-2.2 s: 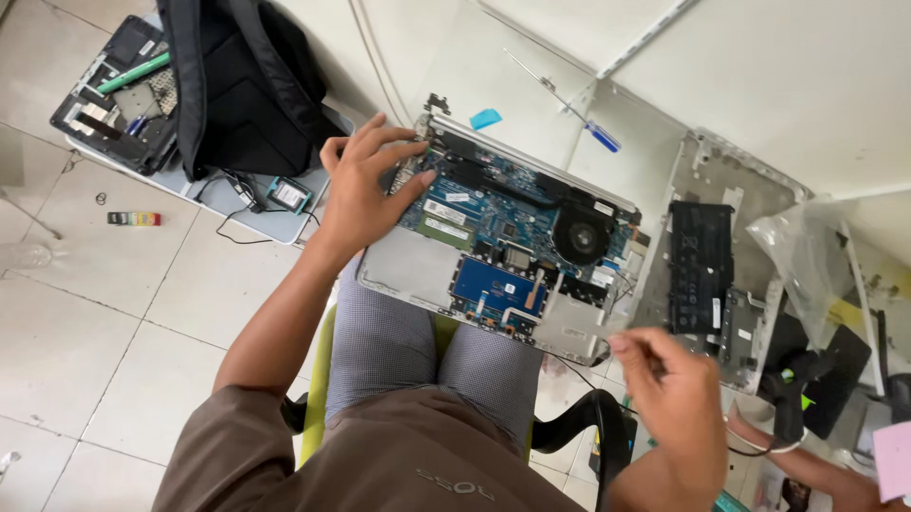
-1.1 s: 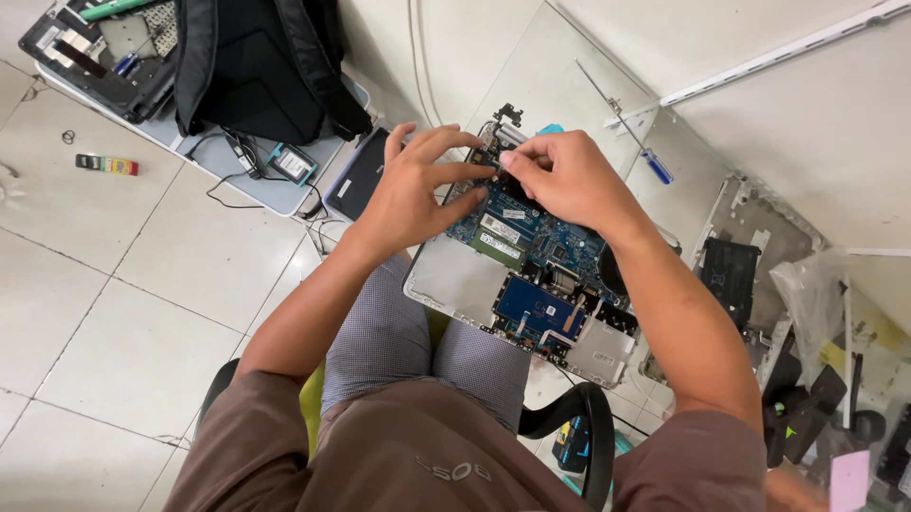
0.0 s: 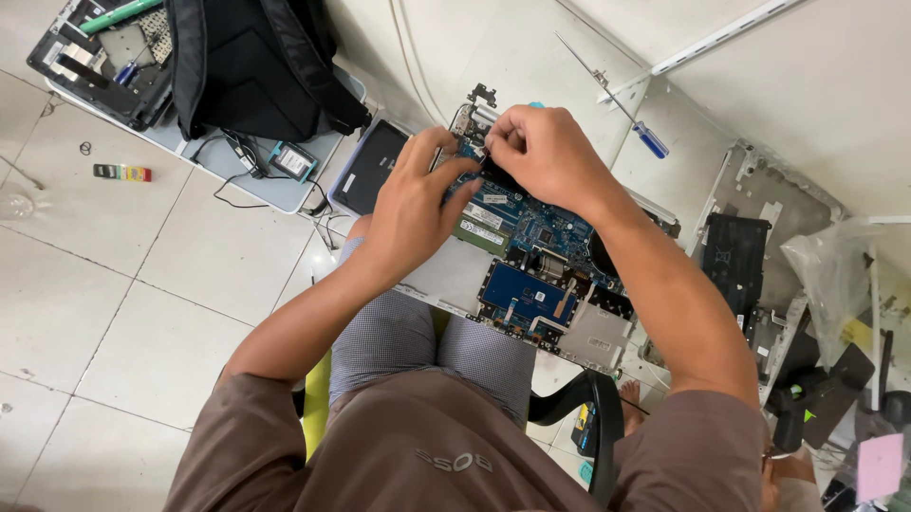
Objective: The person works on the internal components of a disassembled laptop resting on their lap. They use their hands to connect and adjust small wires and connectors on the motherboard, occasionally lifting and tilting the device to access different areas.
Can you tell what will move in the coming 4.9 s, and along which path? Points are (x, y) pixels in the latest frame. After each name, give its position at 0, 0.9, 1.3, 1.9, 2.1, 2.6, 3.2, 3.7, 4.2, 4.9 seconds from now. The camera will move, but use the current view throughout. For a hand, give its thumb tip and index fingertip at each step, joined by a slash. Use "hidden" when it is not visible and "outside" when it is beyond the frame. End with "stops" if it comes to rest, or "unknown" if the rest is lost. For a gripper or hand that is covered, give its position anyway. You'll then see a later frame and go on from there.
small flat black laptop part: hidden hidden hidden hidden hidden hidden (507, 141) (496, 206) stops
left hand: (475, 180)/(471, 171) (473, 164)/(467, 167) (476, 185)/(476, 169) (467, 186)/(477, 175) (471, 187)/(474, 170) (477, 164)/(466, 165) (473, 160)/(465, 165) (453, 195)/(481, 189) (454, 201)/(476, 199) (450, 203)/(472, 194)
right hand: (491, 137)/(495, 146) (487, 149)/(490, 157) (488, 149)/(491, 158) (488, 150)/(499, 165) (493, 149)/(499, 158) (495, 135)/(489, 139) (529, 157)/(538, 153) (529, 205)/(532, 202) (489, 148)/(494, 151) (488, 151)/(496, 156)

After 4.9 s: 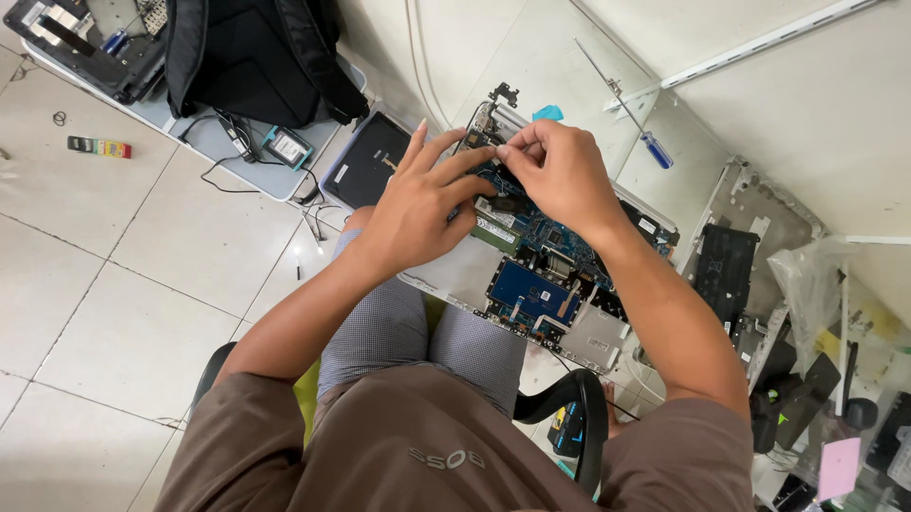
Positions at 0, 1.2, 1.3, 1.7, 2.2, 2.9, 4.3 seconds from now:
left hand: (467, 198)/(490, 191) (465, 201)/(486, 193) (464, 199)/(487, 192) (466, 192)/(487, 193) (463, 193)/(489, 188) (466, 195)/(488, 190) (463, 191)/(494, 169)
right hand: (508, 150)/(514, 155) (510, 150)/(517, 159) (510, 150)/(518, 159) (506, 148)/(523, 180) (503, 150)/(515, 171) (505, 158)/(511, 172) (508, 170)/(505, 171)

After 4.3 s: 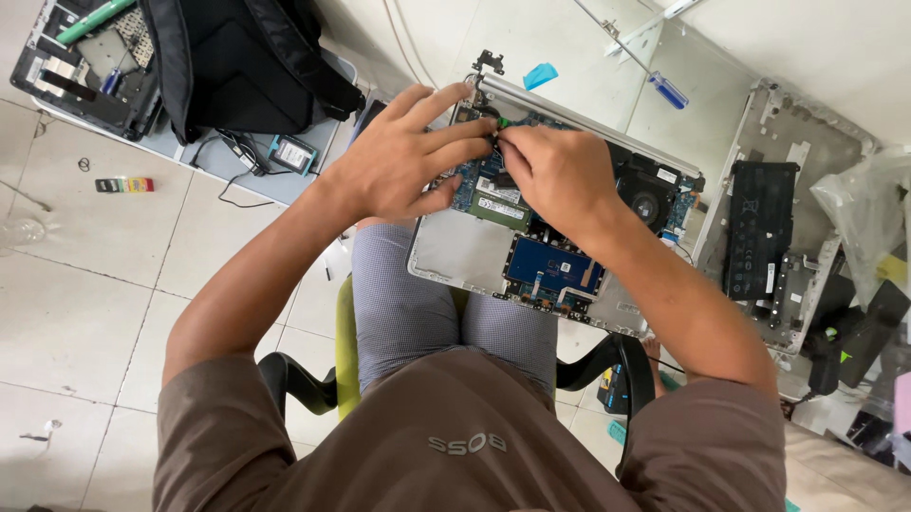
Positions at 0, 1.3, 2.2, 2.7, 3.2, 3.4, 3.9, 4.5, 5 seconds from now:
left hand: (459, 175)/(488, 145) (464, 151)/(489, 125) (464, 149)/(486, 125) (462, 150)/(480, 124) (457, 149)/(483, 129) (457, 150)/(486, 127) (452, 153)/(484, 126) (450, 156)/(480, 128) (477, 128)/(484, 129)
right hand: (505, 142)/(502, 144) (503, 144)/(502, 141) (494, 125)/(507, 129) (494, 122)/(506, 135) (504, 138)/(498, 140) (504, 139)/(495, 140) (499, 146)/(498, 150) (493, 149)/(497, 147) (494, 153)/(498, 146)

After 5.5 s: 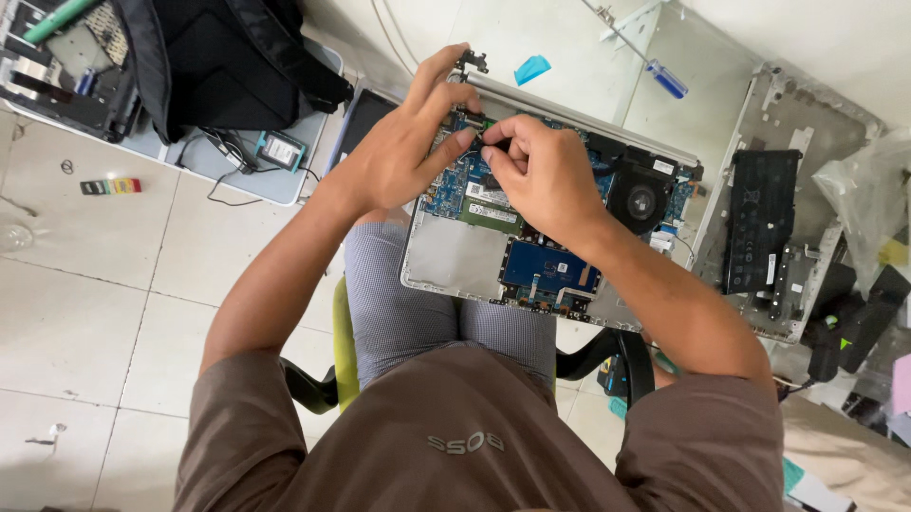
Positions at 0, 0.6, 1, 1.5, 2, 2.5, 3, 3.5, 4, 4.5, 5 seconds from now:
opened silver laptop with exposed blue motherboard: (548, 206) (551, 213) (551, 212) (548, 209) (544, 206) (548, 210) (553, 211) (553, 223) (551, 227) (549, 216) (548, 215)
left hand: (471, 131)/(476, 111) (457, 132)/(467, 117) (450, 111)/(444, 47) (464, 110)/(463, 65) (462, 103)/(459, 63) (457, 111)/(465, 85) (450, 110)/(465, 96) (454, 124)/(472, 93) (456, 137)/(482, 107) (451, 131)/(485, 106) (447, 131)/(476, 107)
right hand: (486, 151)/(489, 145) (488, 114)/(495, 85) (490, 110)/(495, 81) (483, 109)/(491, 114) (488, 108)/(485, 111) (483, 108)/(491, 103) (513, 104)/(499, 81) (543, 98)/(535, 73) (546, 100)/(532, 76) (499, 117)/(495, 107) (495, 118)/(487, 111)

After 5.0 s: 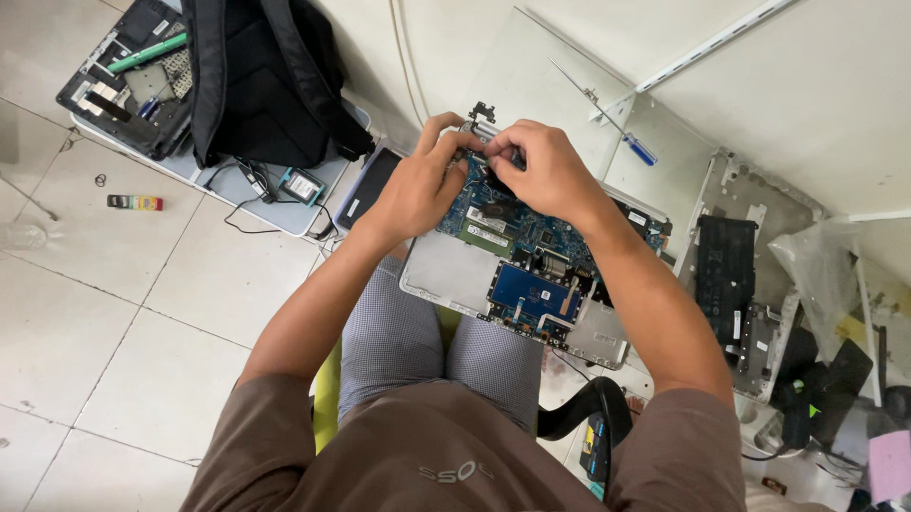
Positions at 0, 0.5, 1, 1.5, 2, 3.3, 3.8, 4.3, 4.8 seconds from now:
right hand: (496, 160)/(490, 155) (496, 166)/(491, 164) (498, 155)/(495, 153) (509, 121)/(507, 132) (490, 153)/(496, 139) (484, 145)/(488, 113) (497, 149)/(489, 116) (494, 154)/(494, 114) (492, 154)/(500, 128)

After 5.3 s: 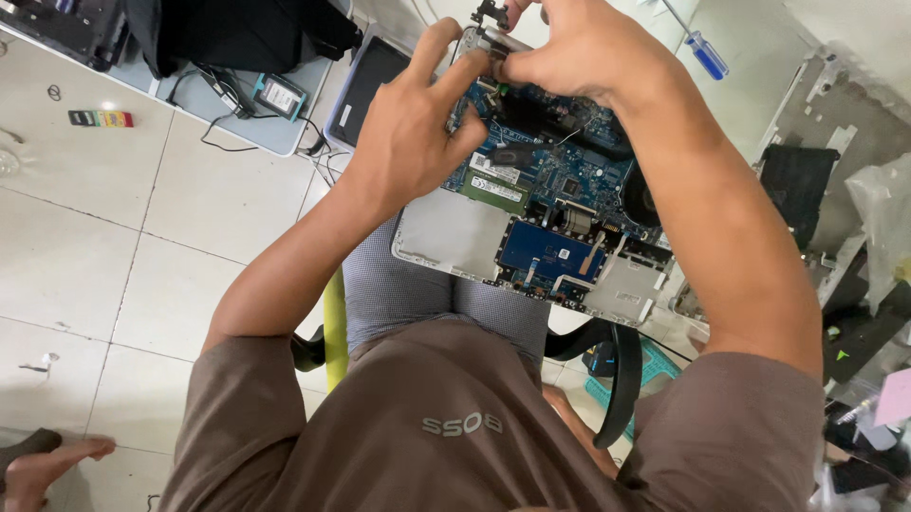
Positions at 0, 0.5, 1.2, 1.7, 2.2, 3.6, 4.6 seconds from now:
opened silver laptop with exposed blue motherboard: (551, 182) (553, 181) (532, 170) (522, 160) (515, 159) (530, 164) (529, 208)
left hand: (470, 104)/(485, 64) (466, 111)/(475, 68) (466, 107)/(464, 54) (464, 108)/(460, 48) (464, 99)/(467, 52) (473, 81)/(445, 3) (479, 110)/(496, 61)
right hand: (505, 70)/(516, 33) (507, 67)/(520, 28) (529, 44)/(534, 19) (497, 77)/(493, 65) (500, 66)/(494, 64) (505, 63)/(513, 34) (545, 98)/(539, 87)

